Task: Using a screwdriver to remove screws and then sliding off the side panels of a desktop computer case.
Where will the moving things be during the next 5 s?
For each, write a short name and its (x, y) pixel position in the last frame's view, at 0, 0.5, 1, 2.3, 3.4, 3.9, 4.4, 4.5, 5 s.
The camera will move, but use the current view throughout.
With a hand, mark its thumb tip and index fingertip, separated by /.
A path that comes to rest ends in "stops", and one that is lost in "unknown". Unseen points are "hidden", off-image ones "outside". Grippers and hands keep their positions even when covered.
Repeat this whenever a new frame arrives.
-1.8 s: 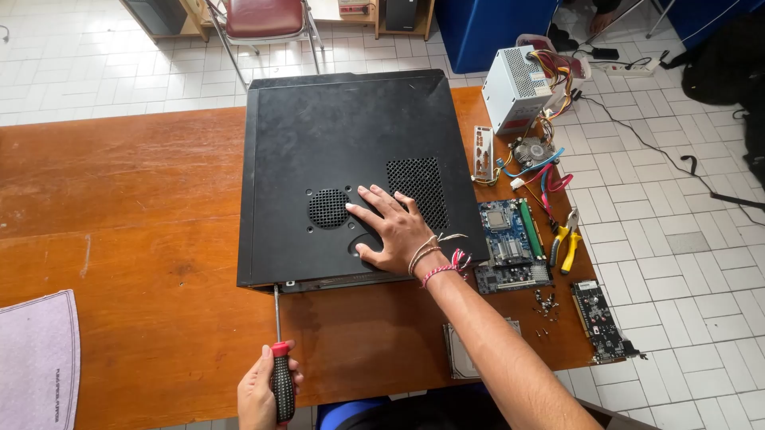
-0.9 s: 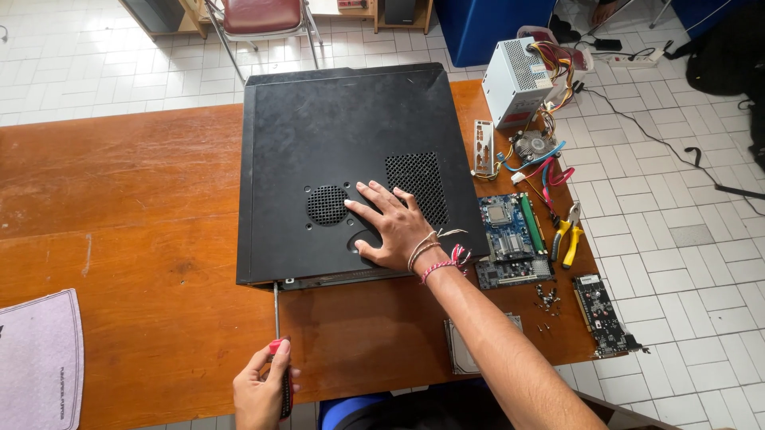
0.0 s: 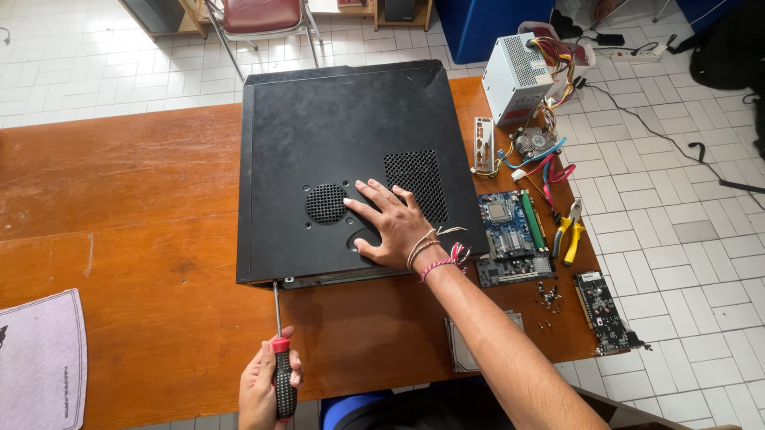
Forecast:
left hand: (267, 343)/(292, 329) (272, 345)/(289, 349) (259, 344)/(293, 336) (264, 343)/(292, 331) (280, 343)/(290, 344) (264, 344)/(299, 336) (288, 345)/(299, 334) (287, 343)/(299, 332) (293, 339)/(300, 331)

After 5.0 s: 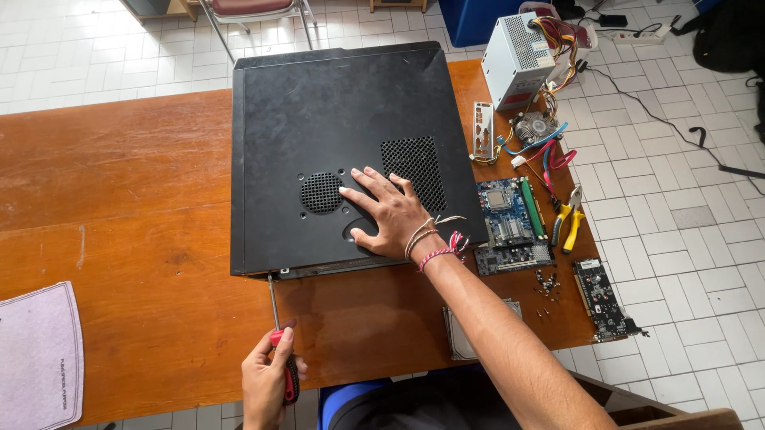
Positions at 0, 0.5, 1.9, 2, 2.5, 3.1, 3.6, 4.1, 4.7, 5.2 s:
left hand: (288, 332)/(296, 323) (290, 332)/(296, 326) (282, 346)/(267, 327) (282, 345)/(267, 326) (279, 338)/(268, 324) (267, 331)/(277, 321) (275, 333)/(285, 333) (290, 329)/(282, 324) (285, 331)/(284, 322) (285, 329)/(276, 312)

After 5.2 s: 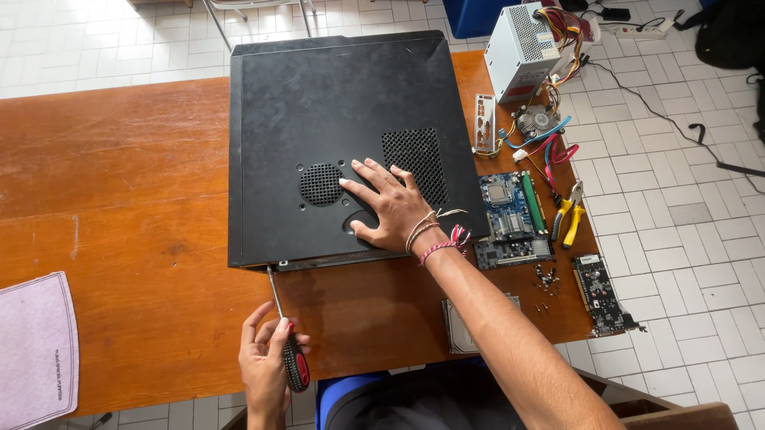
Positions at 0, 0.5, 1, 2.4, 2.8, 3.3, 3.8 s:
red and black screwdriver: (287, 327) (270, 326) (291, 336) (388, 353) (464, 315) (476, 308) (477, 306)
small metal screw: (269, 270) (228, 280) (274, 280) hidden hidden hidden hidden
left hand: (283, 321)/(273, 303) (270, 317)/(261, 288) (298, 329)/(299, 296) (403, 358)/(390, 321) (478, 315)/(470, 284) (490, 304)/(484, 279) (492, 306)/(470, 290)

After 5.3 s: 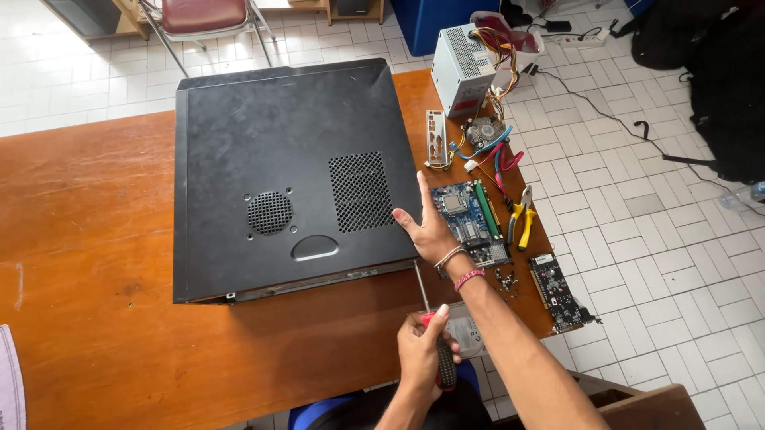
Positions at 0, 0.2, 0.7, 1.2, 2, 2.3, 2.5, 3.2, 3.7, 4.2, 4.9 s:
left hand: (446, 307)/(435, 321) (436, 307)/(436, 325) (431, 309)/(430, 321) (414, 311)/(446, 319) (410, 309)/(444, 321) (435, 311)/(427, 321) (423, 310)/(439, 318) (434, 313)/(431, 323) (427, 310)/(432, 317) (416, 309)/(446, 316) (420, 308)/(439, 314)

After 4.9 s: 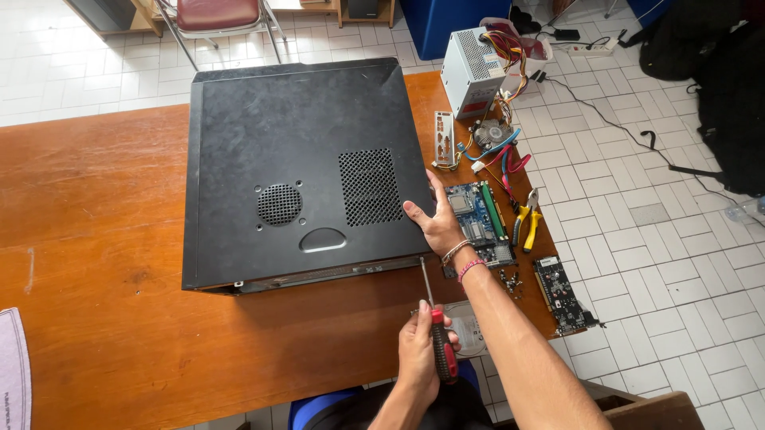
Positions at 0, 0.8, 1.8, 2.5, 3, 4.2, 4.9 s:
red and black screwdriver: (436, 320) (435, 321) (434, 324) (435, 323) (432, 325) (402, 325) (316, 347)
left hand: (424, 302)/(442, 308) (420, 304)/(446, 309) (420, 300)/(444, 308) (427, 304)/(441, 309) (424, 306)/(440, 312) (395, 312)/(406, 315) (311, 341)/(325, 342)
right hand: (407, 203)/(427, 172) (407, 202)/(427, 171) (407, 203)/(427, 172) (409, 203)/(428, 180) (445, 249)/(434, 265) (422, 257)/(421, 260) (419, 261)/(421, 259)

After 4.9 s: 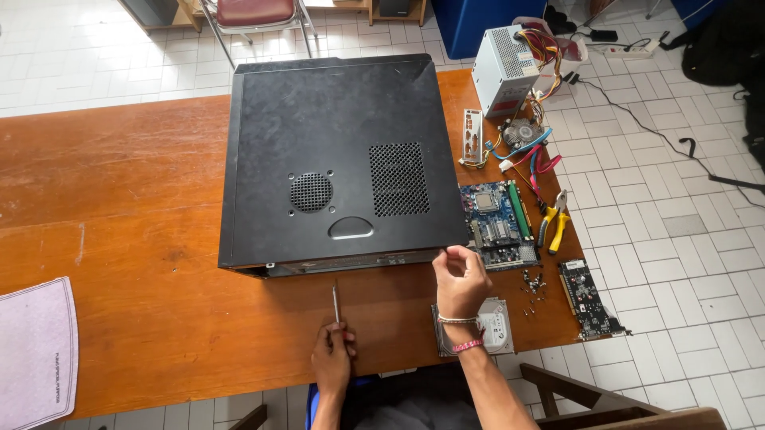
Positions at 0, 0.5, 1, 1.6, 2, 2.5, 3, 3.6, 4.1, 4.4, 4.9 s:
red and black screwdriver: (338, 332) (333, 334) (333, 332) (368, 328) (418, 322) (425, 322) stops
black vented side panel: (341, 162) (341, 162) (341, 162) (341, 162) (341, 162) (341, 162) (338, 157) (333, 129) (332, 125) (331, 120) (343, 154)
black desktop computer case: (337, 166) (337, 166) (337, 166) (337, 166) (337, 166) (337, 166) (337, 166) (330, 131) (327, 127) (327, 123) (329, 130)
small metal screw: (443, 251) (444, 251) (526, 281) (540, 290) hidden hidden hidden hidden hidden hidden hidden
left hand: (334, 325)/(347, 328) (323, 327)/(343, 334) (326, 327)/(346, 335) (374, 319)/(370, 321) (426, 323)/(415, 316) (369, 286)/(356, 261) (322, 258)/(324, 213) (313, 224)/(320, 180) (318, 222)/(319, 174) (315, 219)/(315, 171) (312, 253)/(317, 205)
right hand: (445, 254)/(447, 252) (448, 254)/(446, 252) (525, 287)/(527, 285) (539, 294)/(543, 291) (514, 318)/(518, 310) (399, 257)/(407, 201) (391, 252)/(372, 198) (383, 220)/(365, 166) (372, 218)/(363, 162) (373, 213)/(362, 155) (407, 234)/(383, 189)

